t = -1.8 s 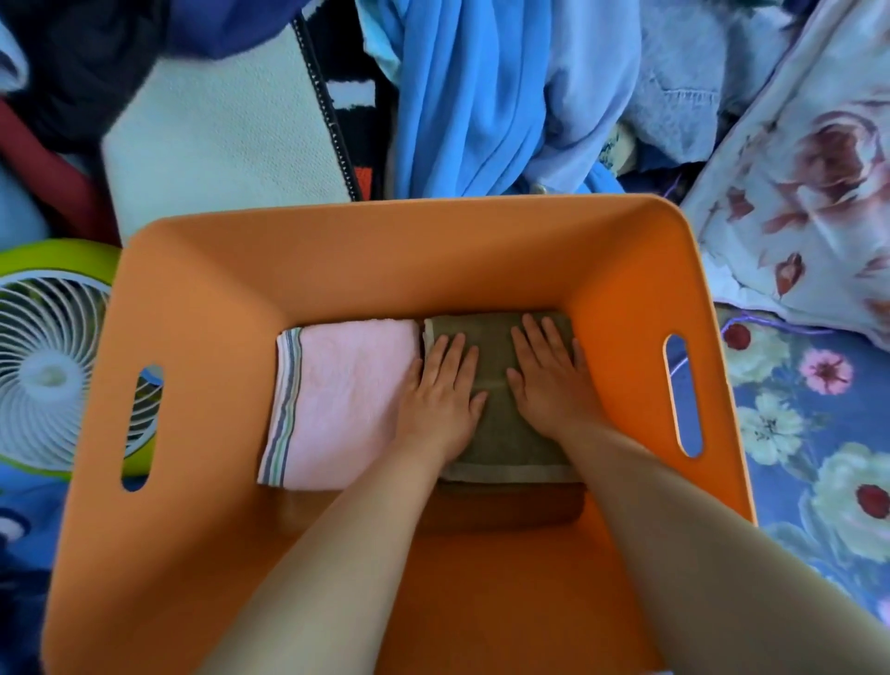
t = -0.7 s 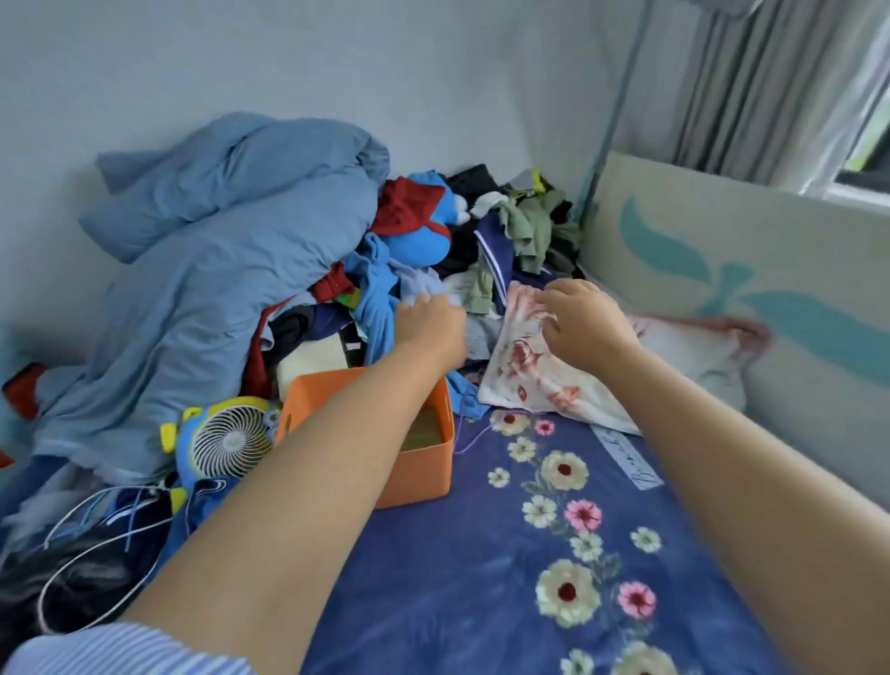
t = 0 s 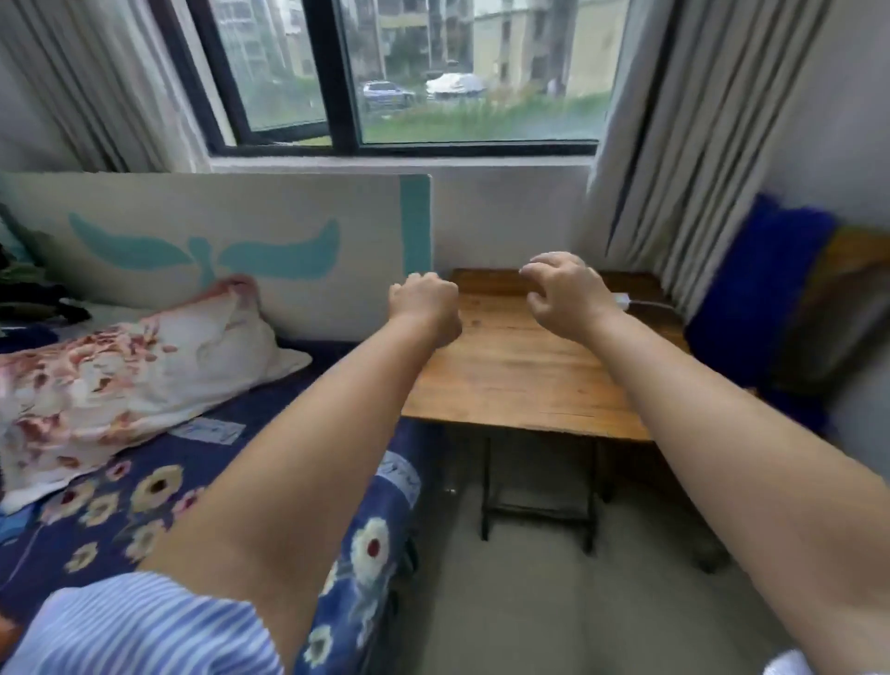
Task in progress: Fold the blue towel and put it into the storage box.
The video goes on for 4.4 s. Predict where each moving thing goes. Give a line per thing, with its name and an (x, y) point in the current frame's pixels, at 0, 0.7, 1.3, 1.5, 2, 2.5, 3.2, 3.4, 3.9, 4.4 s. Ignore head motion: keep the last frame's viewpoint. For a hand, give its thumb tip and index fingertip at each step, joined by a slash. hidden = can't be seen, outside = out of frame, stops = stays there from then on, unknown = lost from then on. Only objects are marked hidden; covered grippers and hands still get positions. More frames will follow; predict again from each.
blue towel: (762, 295) (762, 295) (762, 295) (762, 295) (767, 290) (784, 291) (790, 298) (794, 294) (785, 251) (626, 302)
left hand: (448, 303)/(441, 294) (747, 250)/(735, 253) (761, 213)/(752, 220) (772, 219)/(762, 231) (786, 235)/(777, 243) (778, 232)/(782, 235) (792, 218)/(785, 226) (797, 216)/(806, 214) (779, 175)/(791, 175) (597, 224)/(614, 226)
right hand: (533, 289)/(522, 268) (854, 248)/(842, 239) (840, 216)/(842, 220) (828, 216)/(835, 223) (821, 228)/(820, 229) (878, 234)/(878, 225) (860, 260)/outside (887, 234)/(889, 240) (865, 184)/(866, 183) (721, 221)/(735, 216)

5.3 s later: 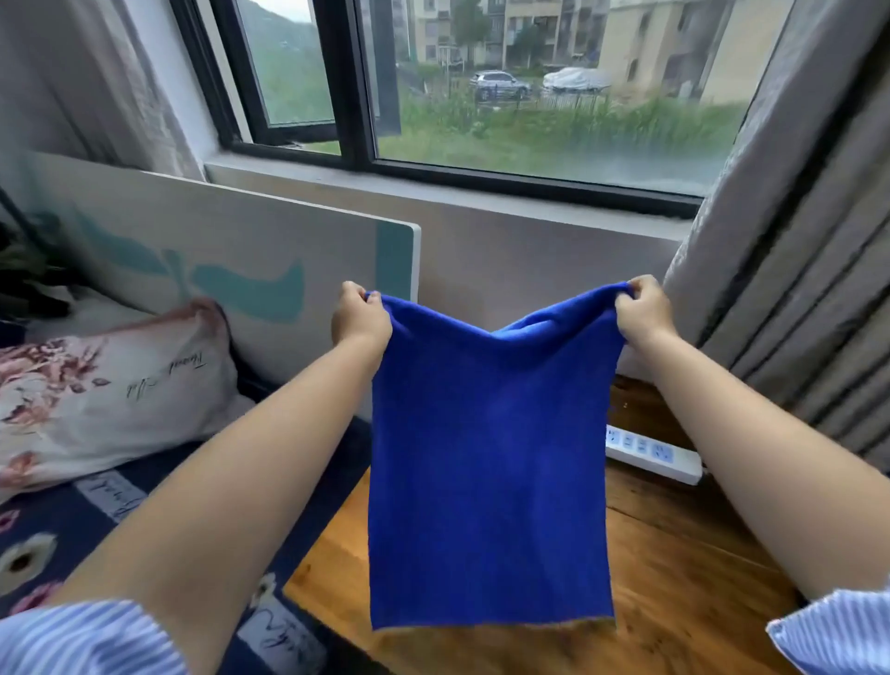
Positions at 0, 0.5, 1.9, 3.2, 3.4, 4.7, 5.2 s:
blue towel: (491, 466) (492, 372) (458, 551) (468, 506) (469, 514) (464, 515) (456, 499)
left hand: (364, 292)/(373, 305) (401, 309)/(403, 318) (413, 446)/(428, 438) (446, 415)/(447, 408) (433, 420)/(437, 414) (446, 393)/(436, 395) (421, 380)/(414, 380)
right hand: (629, 294)/(618, 288) (601, 319)/(603, 320) (545, 500)/(541, 477) (568, 465)/(559, 457) (571, 471)/(563, 458) (571, 452)/(571, 459) (576, 439)/(577, 437)

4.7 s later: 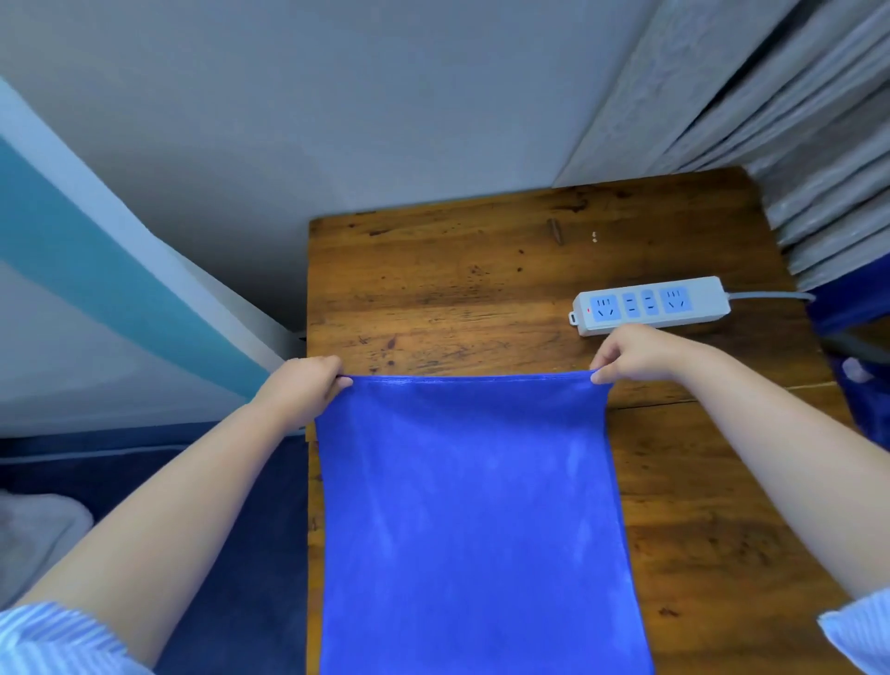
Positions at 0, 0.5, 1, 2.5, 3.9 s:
blue towel: (476, 522) (480, 593) outside (417, 514) (461, 553)
left hand: (352, 371)/(338, 379) (312, 436)/(296, 429) (122, 667)/outside outside (355, 572)/(364, 550)
right hand: (585, 380)/(587, 388) (639, 417)/(655, 432) outside outside/(831, 389) (552, 596)/(539, 577)

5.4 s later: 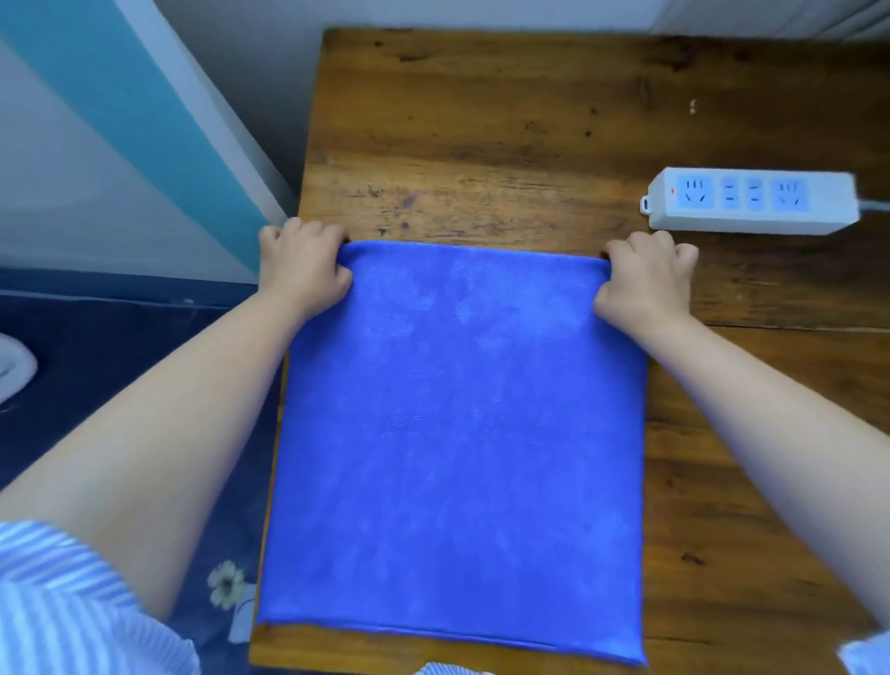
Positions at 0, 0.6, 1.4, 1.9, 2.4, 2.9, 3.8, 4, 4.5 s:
blue towel: (463, 445) (456, 517) (451, 561) (452, 572) (457, 539) (465, 530) (476, 545) (505, 550) (611, 569)
left hand: (330, 259)/(333, 243) (255, 418)/(275, 388) (265, 598)/(274, 569) (232, 613)/(251, 612) (398, 490)/(391, 432) (356, 466)/(320, 409) (505, 576)/(484, 531) (576, 478)/(576, 422) (704, 437)/(733, 441)
right hand: (619, 272)/(617, 260) (674, 458)/(656, 419) outside/(629, 650) outside/(606, 674) (438, 503)/(443, 442) (594, 504)/(622, 439) (617, 629)/(635, 611) (658, 614)/(664, 590) (819, 549)/(801, 512)

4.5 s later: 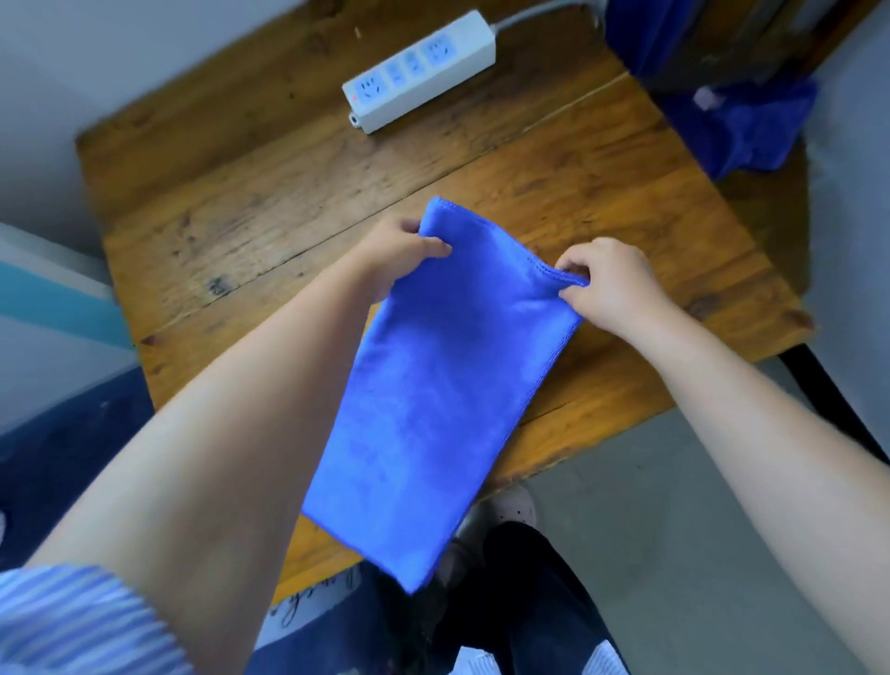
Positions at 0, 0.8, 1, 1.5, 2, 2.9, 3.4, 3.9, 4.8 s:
blue towel: (438, 390) (439, 394) (444, 398) (441, 407) (440, 407) (302, 490) outside hidden hidden
left hand: (445, 251)/(455, 239) (331, 415)/(349, 407) (349, 440)/(363, 421) (329, 504)/(337, 481) (395, 423)/(360, 386) (258, 556)/(218, 586) outside unknown
right hand: (568, 280)/(552, 264) (510, 461)/(493, 450) (513, 485)/(516, 488) (520, 515)/(506, 502) (454, 374)/(454, 326) (245, 431)/(206, 429) unknown

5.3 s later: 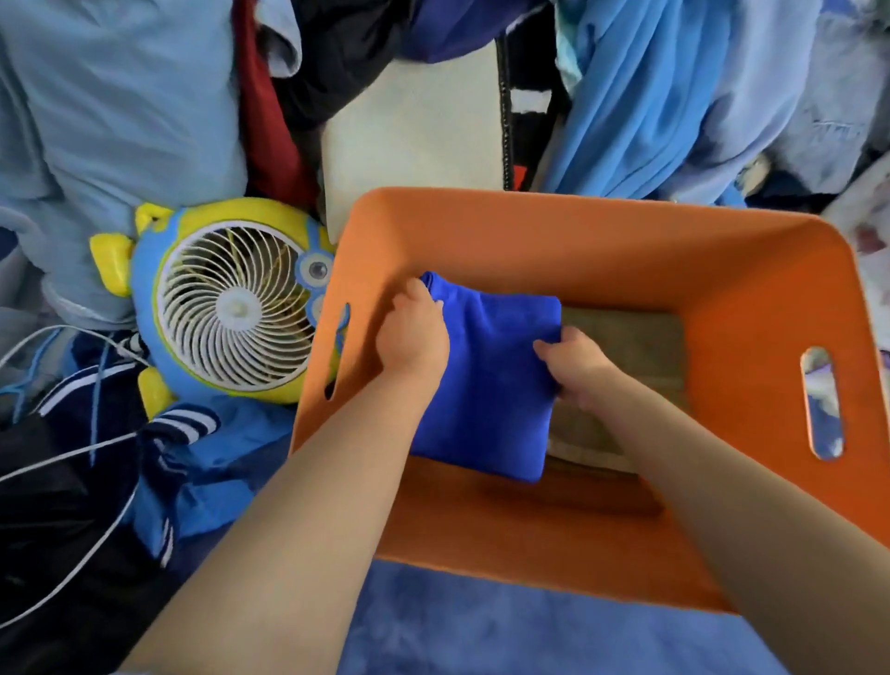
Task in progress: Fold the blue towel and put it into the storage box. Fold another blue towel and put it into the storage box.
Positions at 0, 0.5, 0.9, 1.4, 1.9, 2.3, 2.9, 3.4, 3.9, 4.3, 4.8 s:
left hand: (432, 295)/(407, 287) (448, 337)/(439, 318) (461, 353)/(440, 307) (463, 344)/(455, 316) unknown
right hand: (535, 341)/(542, 338) (510, 357)/(518, 330) (492, 366)/(504, 320) (542, 365)/(537, 314) unknown

